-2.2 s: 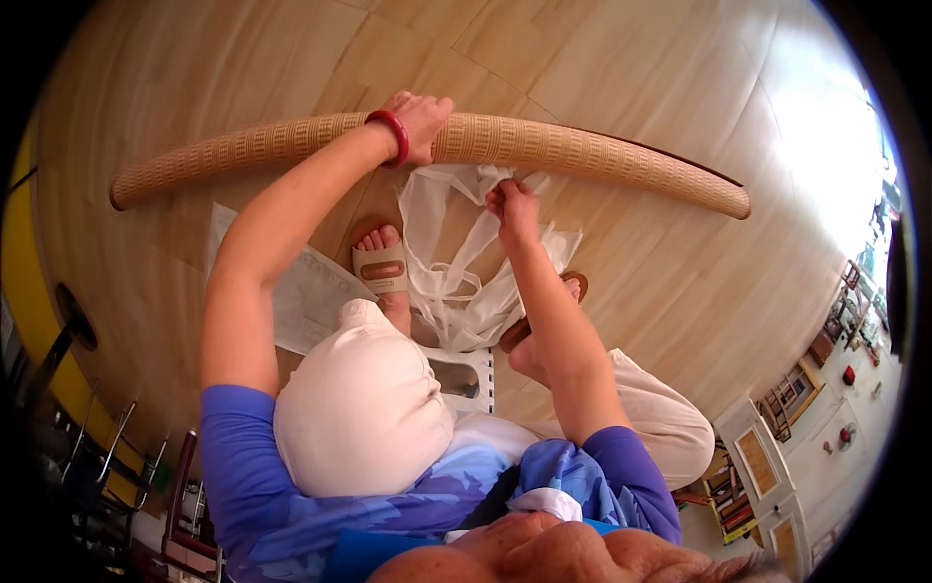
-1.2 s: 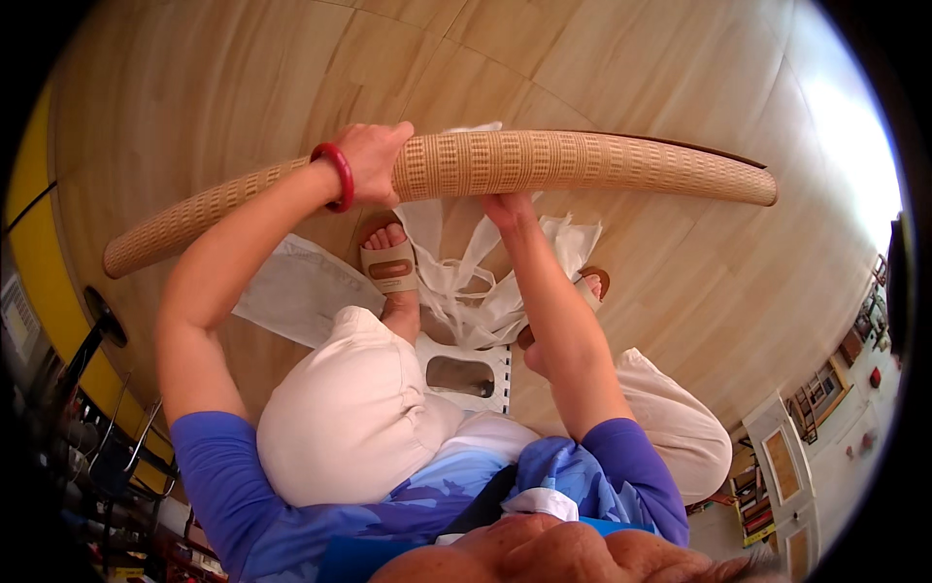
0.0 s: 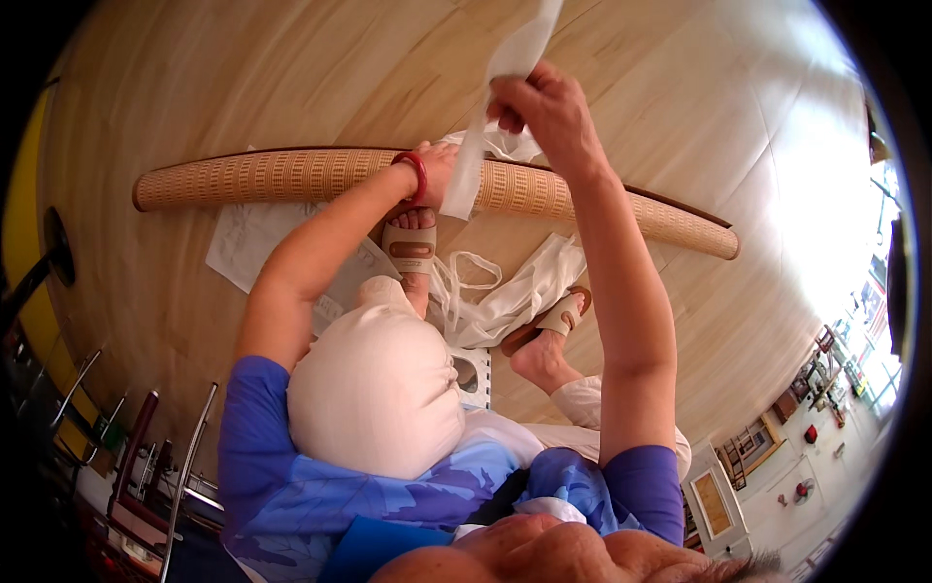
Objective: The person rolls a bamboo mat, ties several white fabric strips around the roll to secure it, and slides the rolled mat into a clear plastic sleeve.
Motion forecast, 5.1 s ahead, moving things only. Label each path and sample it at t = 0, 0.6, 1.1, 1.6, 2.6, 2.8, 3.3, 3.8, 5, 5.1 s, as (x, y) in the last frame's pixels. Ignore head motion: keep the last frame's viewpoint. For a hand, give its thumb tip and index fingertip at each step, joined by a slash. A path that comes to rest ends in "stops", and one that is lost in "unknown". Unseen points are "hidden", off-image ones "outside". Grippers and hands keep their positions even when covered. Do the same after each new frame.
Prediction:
rolled bamboo mat: (475, 184) (461, 183) (463, 185) (466, 187) (457, 237) (433, 249) (431, 262) (442, 262) (461, 211) (466, 205)
white fabric strip: (492, 117) (466, 143) (466, 180) (463, 188) (445, 237) (422, 250) (427, 268) (433, 267) (447, 221) (452, 215)
left hand: (437, 196)/(451, 168) (457, 148)/(449, 160) (453, 131)/(431, 148) (470, 134)/(458, 154) (482, 188)/(451, 204) (460, 222)/(450, 237) (449, 223)/(441, 240) (456, 228)/(444, 243) (460, 157)/(474, 170) (465, 160)/(479, 172)
right hand: (505, 81)/(500, 91) (532, 147)/(517, 125) (509, 267)/(502, 273) (477, 279)/(473, 277) (479, 255)/(479, 255) (477, 276)/(471, 274) (494, 357)/(485, 361) (507, 333)/(501, 333) (470, 248)/(468, 253) (472, 248)/(471, 254)

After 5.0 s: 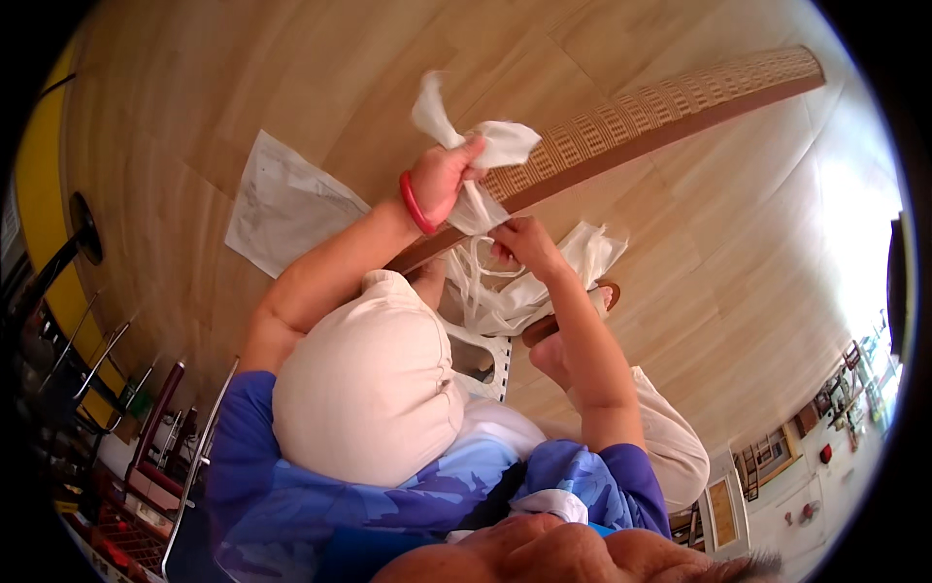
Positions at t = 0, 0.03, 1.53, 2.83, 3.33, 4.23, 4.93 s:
rolled bamboo mat: (484, 194) (488, 187) (453, 138) stops
white fabric strip: (475, 201) (477, 196) (457, 134) (442, 140) (445, 147) (448, 140) (454, 141)
left hand: (478, 136)/(495, 150) (485, 139)/(501, 152) (465, 130)/(477, 123) (427, 57)/(419, 90) (468, 114)/(469, 118) (460, 137)/(456, 130) (453, 136)/(447, 135)
right hand: (494, 232)/(493, 238) (495, 233)/(494, 239) (486, 113)/(479, 122) (492, 108)/(497, 141) (471, 133)/(469, 139) (489, 146)/(490, 147) (477, 116)/(482, 111)

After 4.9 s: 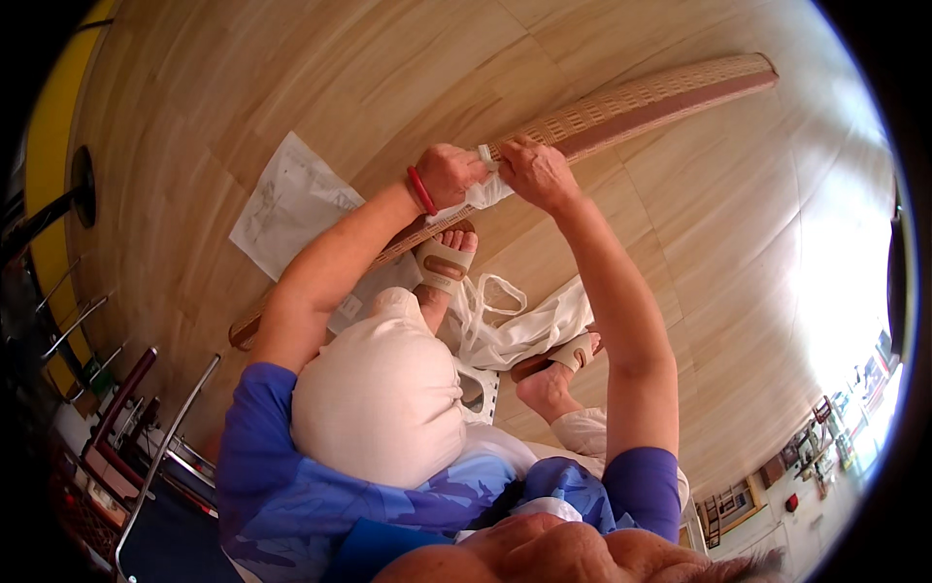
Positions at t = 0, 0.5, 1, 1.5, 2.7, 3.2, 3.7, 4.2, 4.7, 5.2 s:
rolled bamboo mat: (485, 178) (488, 174) (499, 204) (519, 251) (650, 288) (641, 290) (645, 299) stops
white fabric strip: (485, 182) (480, 176) (498, 210) (519, 252) (656, 295) (644, 293) (653, 290) stops
clear and white plastic sleeve: (297, 211) (297, 211) (297, 211) (297, 211) (297, 211) (310, 244) (265, 231) (173, 237) (226, 370) (220, 305)
left hand: (481, 176)/(476, 174) (466, 202)/(459, 157) (476, 244)/(485, 183) (424, 291)/(434, 244) (497, 203)/(512, 166) (390, 307)/(370, 288) (333, 266)/(330, 269) (222, 207)/(219, 219) (242, 259)/(218, 263) (187, 167)/(189, 163)
right hand: (507, 161)/(510, 158) (591, 171)/(573, 170) (583, 177)/(559, 163) (591, 238)/(575, 222) (630, 239)/(644, 227) (562, 239)/(578, 206) (587, 293)/(594, 279) (564, 281)/(557, 268) (189, 272)/(250, 209) (277, 238)/(294, 244)

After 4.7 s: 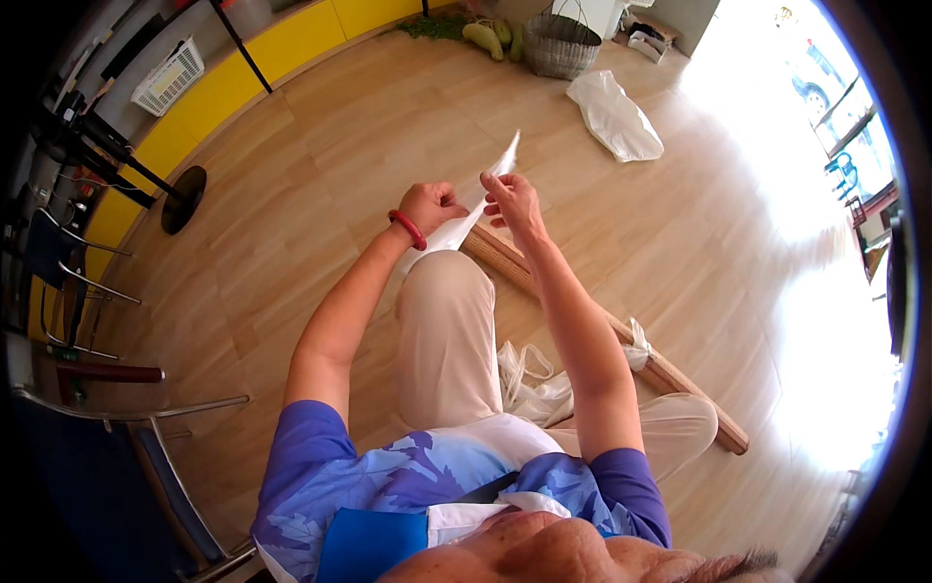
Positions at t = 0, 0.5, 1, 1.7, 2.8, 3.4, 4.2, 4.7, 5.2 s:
rolled bamboo mat: (633, 350) (633, 350) (633, 350) (633, 350) (623, 331) (624, 346) (637, 336) (641, 340) (635, 334)
white fabric strip: (636, 347) (636, 347) (636, 347) (636, 347) (648, 328) (643, 344) stops
clear and white plastic sleeve: (466, 219) (458, 221) (409, 189) (413, 245) (382, 245) (390, 246) (474, 239) (478, 254) (473, 254)
left hand: (465, 210)/(448, 210) (425, 184)/(421, 186) (387, 143)/(384, 146) (440, 271)/(442, 268) (411, 246)/(409, 247) (423, 254)/(423, 252) (531, 294)/(530, 290) (507, 318)/(505, 317) (514, 339)/(517, 324)
right hand: (486, 178)/(490, 187) (485, 207)/(484, 217) (455, 187)/(460, 191) (481, 234)/(483, 241) (518, 273)/(527, 248) (510, 306)/(514, 278) (524, 291)/(529, 273) (554, 316)/(562, 285) (547, 316)/(556, 294)

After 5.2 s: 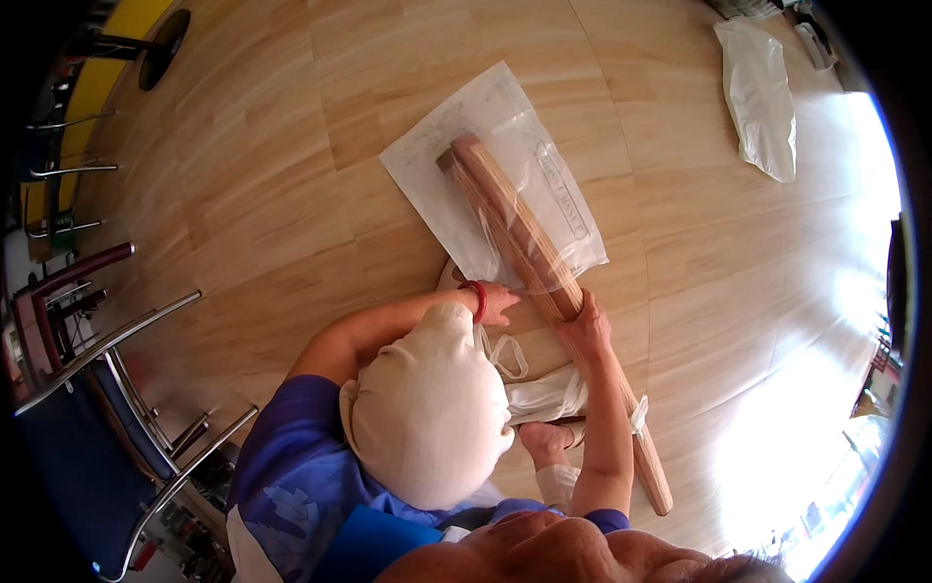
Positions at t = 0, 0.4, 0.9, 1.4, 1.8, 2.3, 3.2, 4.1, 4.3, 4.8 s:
rolled bamboo mat: (633, 418) (628, 402) (615, 401) (615, 401) (610, 404) (594, 416) (615, 415) (614, 410) (619, 411) (577, 332)
white fabric strip: (639, 418) (632, 399) (617, 402) (601, 405) (609, 412) (594, 421) (614, 419) (614, 416) (624, 415) (629, 412)
clear and white plastic sleeve: (498, 182) (490, 179) (488, 183) (480, 183) (512, 170) (505, 193) (525, 208) (489, 218) (489, 223) (512, 214)
left hand: (503, 324)/(517, 300) (497, 331)/(514, 309) (427, 247)/(426, 253) (417, 204)/(423, 209) (421, 184)/(424, 187) (467, 83)/(470, 81) (448, 155)/(452, 159) (426, 191)/(447, 182) (464, 206)/(481, 202) (502, 209)/(514, 209)
right hand: (556, 320)/(582, 291) (537, 290)/(562, 268) (600, 261)/(600, 251) (568, 217)/(572, 217) (570, 230)/(573, 229) (560, 279)/(562, 274) (586, 298)/(585, 281) (474, 320)/(471, 288) (525, 284)/(522, 266) (542, 218)/(544, 198)

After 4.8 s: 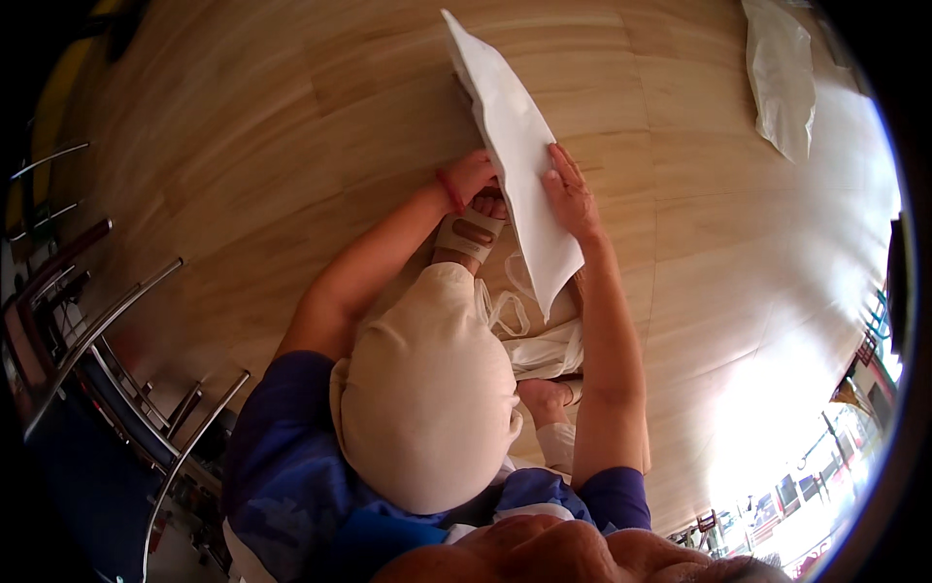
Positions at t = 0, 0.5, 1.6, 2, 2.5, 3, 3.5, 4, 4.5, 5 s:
rolled bamboo mat: (582, 291) (629, 369) (632, 370) (628, 375) (624, 379) (626, 376) (623, 376) (621, 383) (615, 398) (619, 400)
white fabric strip: (630, 376) (635, 373) (632, 376) (623, 379) (620, 383) (622, 379) (619, 379) (617, 385) (612, 401) (617, 402)
clear and white plastic sleeve: (517, 163) (564, 149) (548, 149) (536, 148) (530, 145) (539, 150) (526, 149) (507, 157) (473, 200) (476, 196)
left hand: (509, 159)/(521, 159) (492, 106)/(486, 68) (497, 58)/(499, 54) (483, 44)/(473, 53) (474, 57)/(453, 62) (496, 58)/(478, 55) (485, 63)/(462, 61) (468, 75)/(452, 86) (408, 109)/(425, 96) (420, 106)/(422, 112)
right hand: (553, 170)/(554, 149) (603, 276)/(633, 255) (622, 234)/(623, 221) (604, 261)/(593, 245) (586, 245)/(578, 245) (599, 230)/(585, 233) (579, 225)/(598, 233) (572, 237)/(573, 255) (557, 284)/(566, 297) (522, 314)/(524, 307)

